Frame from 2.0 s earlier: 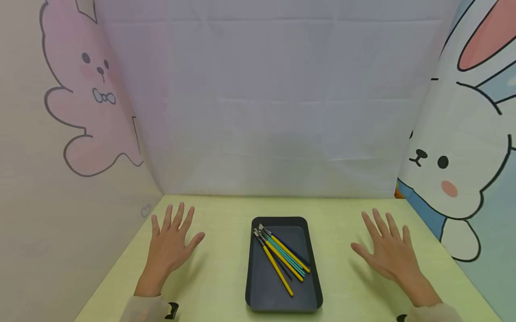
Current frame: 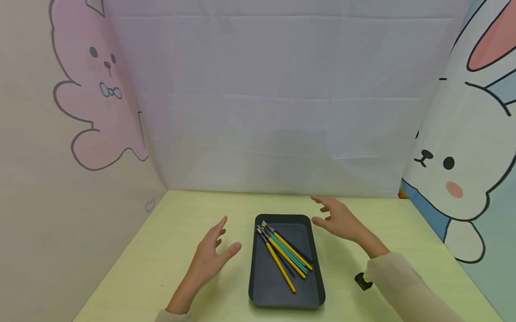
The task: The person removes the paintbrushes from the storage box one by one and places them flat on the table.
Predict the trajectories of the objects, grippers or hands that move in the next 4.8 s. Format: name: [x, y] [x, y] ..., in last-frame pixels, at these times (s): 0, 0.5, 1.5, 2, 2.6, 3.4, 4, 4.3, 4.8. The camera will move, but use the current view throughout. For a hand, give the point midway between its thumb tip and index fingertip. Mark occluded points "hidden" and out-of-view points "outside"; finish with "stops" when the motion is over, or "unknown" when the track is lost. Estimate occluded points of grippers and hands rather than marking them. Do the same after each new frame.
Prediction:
thin dark blue paintbrush: [290, 243] [290, 243] [290, 243] [290, 243] [289, 241] [289, 239] [299, 227] [314, 224] [335, 226]
left hand: [232, 229] [249, 243] [259, 264] [258, 268] stops
right hand: [310, 208] [298, 217] [285, 231] [283, 237] [286, 241] [287, 240] [297, 227] [311, 221] [333, 226]

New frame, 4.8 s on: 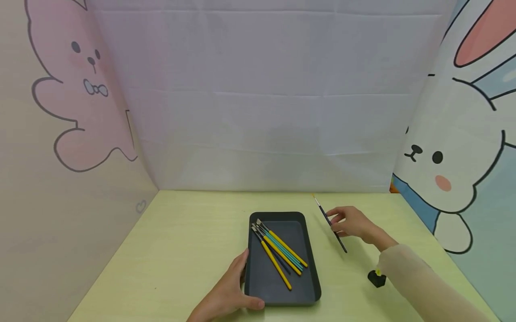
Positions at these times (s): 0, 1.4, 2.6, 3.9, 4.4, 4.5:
thin dark blue paintbrush: [330, 223] [336, 239] stops
right hand: [328, 222] [337, 238] [335, 236] [291, 219] [282, 221] [281, 222]

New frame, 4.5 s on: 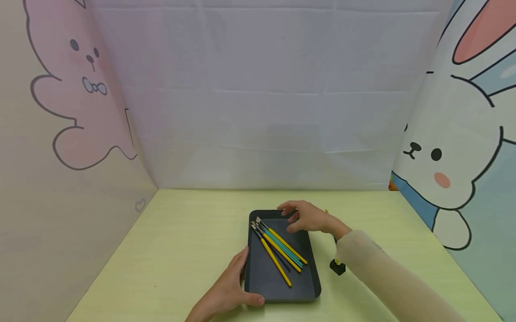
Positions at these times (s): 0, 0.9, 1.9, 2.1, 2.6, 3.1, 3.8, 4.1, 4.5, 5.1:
yellow paintbrush: [282, 241] [282, 241] [283, 240] [283, 239] [284, 233] [289, 220] [313, 213] [322, 215] [334, 219] [341, 225]
right hand: [280, 220] [275, 230] [279, 237] [279, 237] [279, 229] [285, 215] [308, 206] [318, 209] [330, 212] [339, 218]

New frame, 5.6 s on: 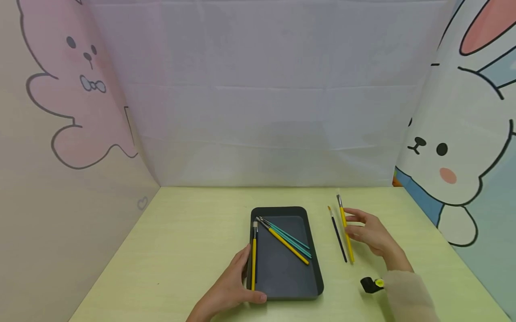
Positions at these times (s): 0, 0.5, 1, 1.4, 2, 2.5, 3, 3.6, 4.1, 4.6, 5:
yellow paintbrush: [345, 226] [343, 229] [343, 233] [341, 234] [343, 236] [336, 235] stops
right hand: [342, 219] [341, 223] [342, 227] [340, 228] [339, 227] [335, 221] [314, 213] [294, 212] [283, 220] [281, 226] [281, 229]

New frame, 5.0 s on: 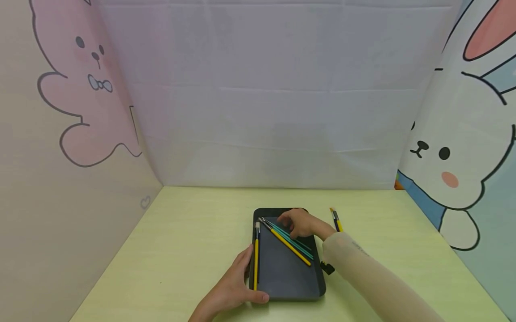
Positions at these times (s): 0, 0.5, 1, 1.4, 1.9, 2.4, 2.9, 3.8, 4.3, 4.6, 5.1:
thin teal paintbrush: [289, 234] [289, 234] [289, 233] [287, 229] [290, 217] [303, 209] [321, 208] [344, 216] [347, 221] [348, 221] [349, 225]
right hand: [283, 230] [285, 232] [285, 232] [285, 229] [290, 217] [301, 208] [319, 208] [341, 215] [345, 220] [346, 222] [347, 225]

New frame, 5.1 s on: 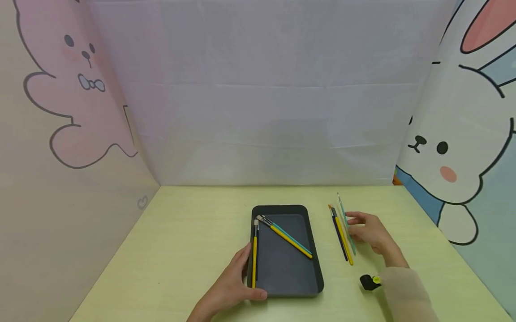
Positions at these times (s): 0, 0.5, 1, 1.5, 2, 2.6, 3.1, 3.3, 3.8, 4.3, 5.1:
thin teal paintbrush: [347, 224] [347, 230] [346, 232] [347, 233] [347, 234] [341, 225] stops
right hand: [345, 222] [346, 227] [346, 230] [346, 230] [345, 229] [325, 215] [293, 217] [286, 221] [283, 226] stops

